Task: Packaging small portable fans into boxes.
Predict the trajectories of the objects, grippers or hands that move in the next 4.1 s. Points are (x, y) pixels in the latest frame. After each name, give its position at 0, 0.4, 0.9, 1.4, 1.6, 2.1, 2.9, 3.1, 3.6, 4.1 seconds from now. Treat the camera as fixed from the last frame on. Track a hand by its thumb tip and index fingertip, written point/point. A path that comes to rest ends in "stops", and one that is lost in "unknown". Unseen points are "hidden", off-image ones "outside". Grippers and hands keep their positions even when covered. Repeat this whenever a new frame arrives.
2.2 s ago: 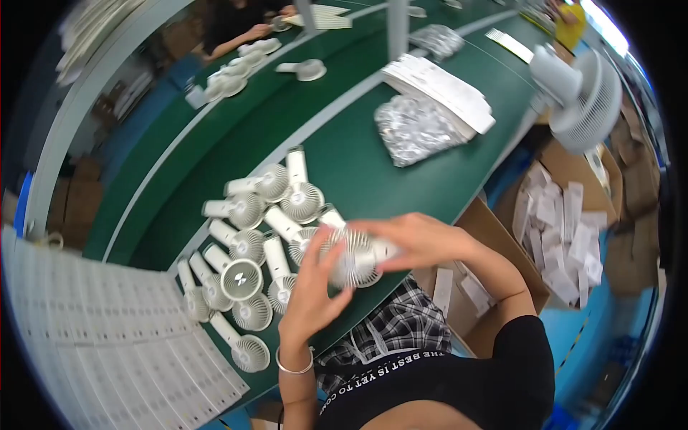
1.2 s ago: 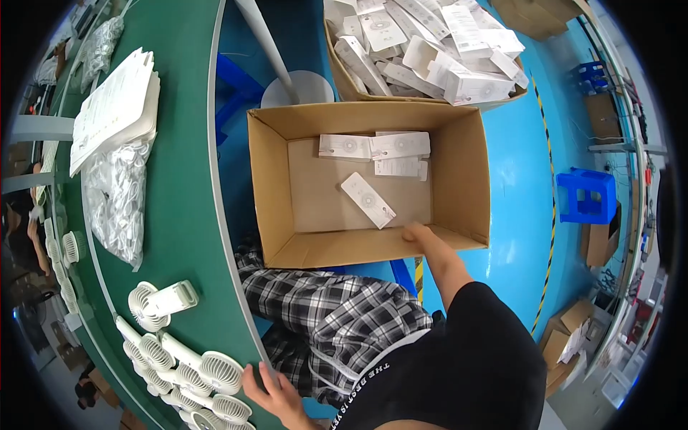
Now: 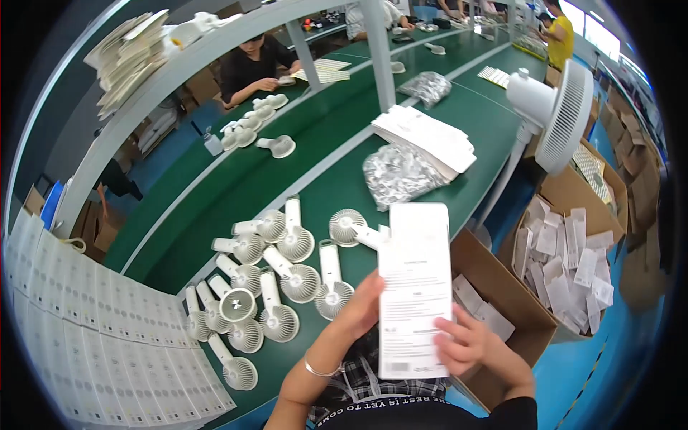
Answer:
white handheld fan: (278, 146) (278, 146) (271, 155) (305, 127) (336, 168) (309, 202) (284, 207) (284, 207) (284, 207) (311, 161)
white fan packaging box: (414, 292) (245, 289) (216, 325) (208, 298) (202, 274) (207, 251) (215, 233) (240, 247) (236, 240) (233, 240)
left hand: (378, 277)/(397, 265) (224, 308)/(220, 289) (220, 341)/(191, 342) (239, 318)/(205, 309) (175, 315)/(169, 283) (206, 282)/(172, 254) (227, 281)/(195, 251) (242, 283)/(213, 251) (246, 283)/(216, 251) (235, 268)/(203, 252)
right hand: (443, 348)/(445, 349) (313, 228)/(297, 222) (290, 163)/(274, 165) (331, 132)/(340, 102) (355, 183)/(359, 142) (302, 211)/(315, 186) (414, 152)/(416, 150) (390, 149)/(389, 146) (309, 170)/(308, 142) (306, 165)/(328, 131)

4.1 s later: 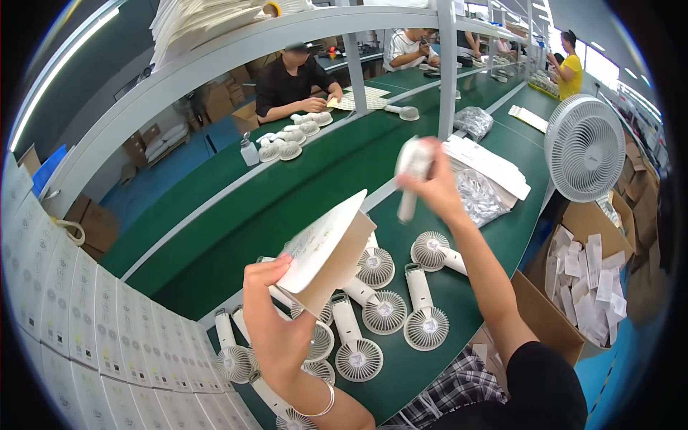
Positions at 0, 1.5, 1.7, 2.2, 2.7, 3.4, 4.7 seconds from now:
white handheld fan: (413, 172) (320, 270) (330, 273) (318, 261) hidden hidden hidden
white fan packaging box: (328, 256) (312, 259) (323, 262) (323, 270) (322, 273) (324, 263) (307, 264)
left hand: (325, 293)/(287, 269) (293, 271)/(278, 235) (290, 266)/(291, 247) (284, 259)/(277, 234) (280, 263)/(293, 253) (327, 261)/(316, 257) (327, 285)/(298, 278)
right hand: (399, 177)/(417, 145) (330, 240)/(310, 216) (337, 242)/(325, 235) (329, 240)/(316, 235) (329, 254)/(316, 254) (330, 256)/(326, 248) (329, 294)/(326, 273)

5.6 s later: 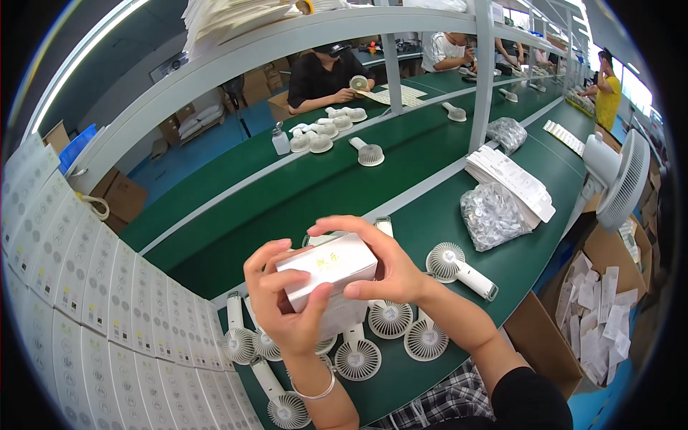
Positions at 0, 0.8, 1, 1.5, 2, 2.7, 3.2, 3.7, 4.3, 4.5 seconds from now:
white handheld fan: (368, 153) (368, 153) (368, 153) (368, 153) (368, 153) (368, 153) (368, 153) (368, 153) (294, 180) (361, 162)
white fan packaging box: (328, 277) (408, 208) (402, 210) hidden hidden hidden hidden hidden hidden hidden
left hand: (335, 281)/(304, 272) (418, 289)/(438, 273) (416, 377)/(428, 381) unknown
right hand: (343, 294)/(324, 236) (454, 150)/(427, 148) (465, 170)/(442, 152) (408, 181)/(384, 170) (386, 197)/(370, 194) (357, 223)/(347, 222) (354, 225)/(345, 224) (412, 181)/(405, 179) (477, 142)/(465, 140) (479, 141)/(467, 141)

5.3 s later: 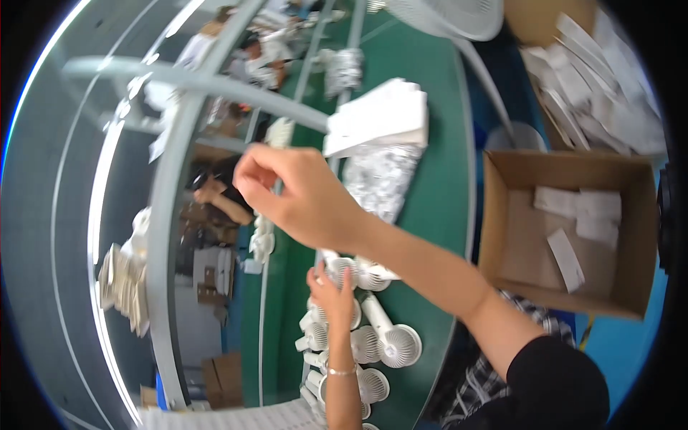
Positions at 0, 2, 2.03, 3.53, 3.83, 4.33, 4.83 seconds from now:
white fan packaging box: (565, 259) (537, 290) (539, 287) (286, 336) (287, 339) (287, 334) (311, 319)
left hand: (345, 271)/(321, 262) (454, 322)/(459, 298) (454, 322)/(460, 298) (328, 339)/(299, 332) (331, 336)/(300, 330) (336, 332)/(301, 325) (343, 333)/(311, 323)
right hand: (245, 185)/(250, 184) (552, 294)/(554, 270) (550, 293)/(554, 271) (392, 139)/(390, 129) (380, 145)/(386, 134) (376, 145)/(384, 136) (381, 134)/(378, 121)

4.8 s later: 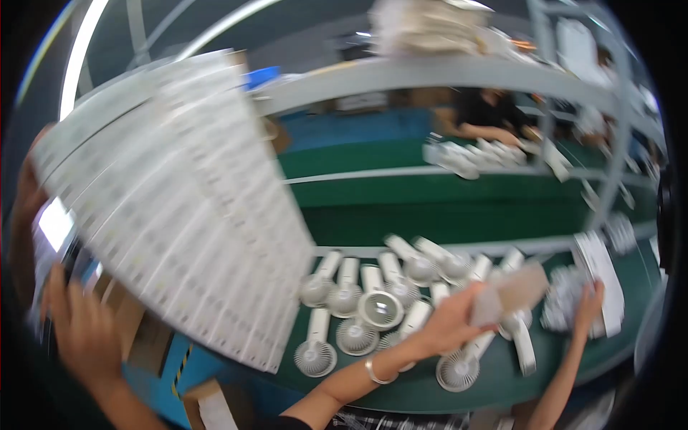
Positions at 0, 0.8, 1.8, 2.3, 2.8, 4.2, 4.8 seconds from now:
white handheld fan: (520, 335) (520, 335) (572, 360) (540, 346) (536, 342) hidden (532, 350)
white fan packaging box: (509, 295) (463, 272) (499, 319) (547, 337) (540, 332) (541, 350) (536, 344)
left hand: (495, 327)/(489, 287) (469, 316)/(453, 271) (485, 326)/(486, 292) (524, 364)/(532, 314) (525, 309)/(535, 299) (534, 354)/(552, 322) (534, 321)/(542, 320)
right hand: (589, 284)/(595, 279) (545, 282)/(550, 263) (527, 414)/(600, 321) (532, 358)/(603, 316) (554, 339)/(560, 319) (546, 358)/(549, 342) (559, 341)/(559, 331)

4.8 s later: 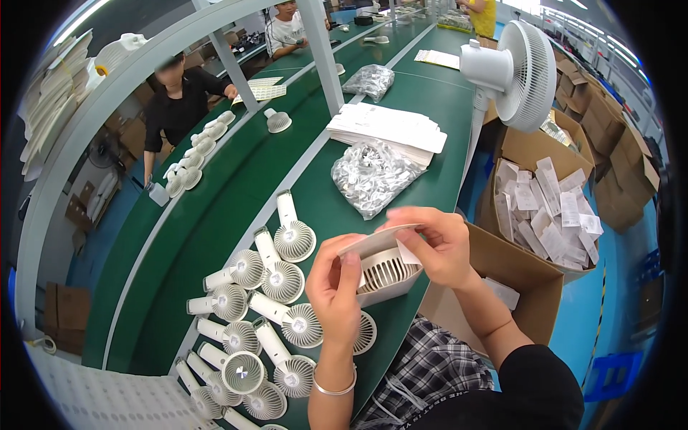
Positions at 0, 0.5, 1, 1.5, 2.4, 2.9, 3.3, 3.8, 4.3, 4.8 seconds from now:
white fan packaging box: (382, 266) (385, 272) (382, 279) (380, 276) (378, 266) (380, 262) (386, 262) (381, 270) (421, 288) (364, 280)
left hand: (352, 254)/(360, 243) (357, 259)/(373, 254) (376, 267)/(379, 253) (373, 306)/(372, 281) (372, 290)/(365, 262) (375, 289)/(367, 261) (387, 288)/(371, 260) (359, 270)/(325, 235) (346, 244)/(292, 213) (350, 399)/(285, 368)
right hand: (402, 233)/(391, 230) (408, 262)/(391, 250) (400, 259)/(389, 249) (402, 286)/(387, 274) (388, 284)/(385, 265) (391, 286)/(389, 271) (394, 281)/(392, 260) (433, 302)/(418, 229) (454, 275)/(402, 279) (411, 295)/(366, 270)

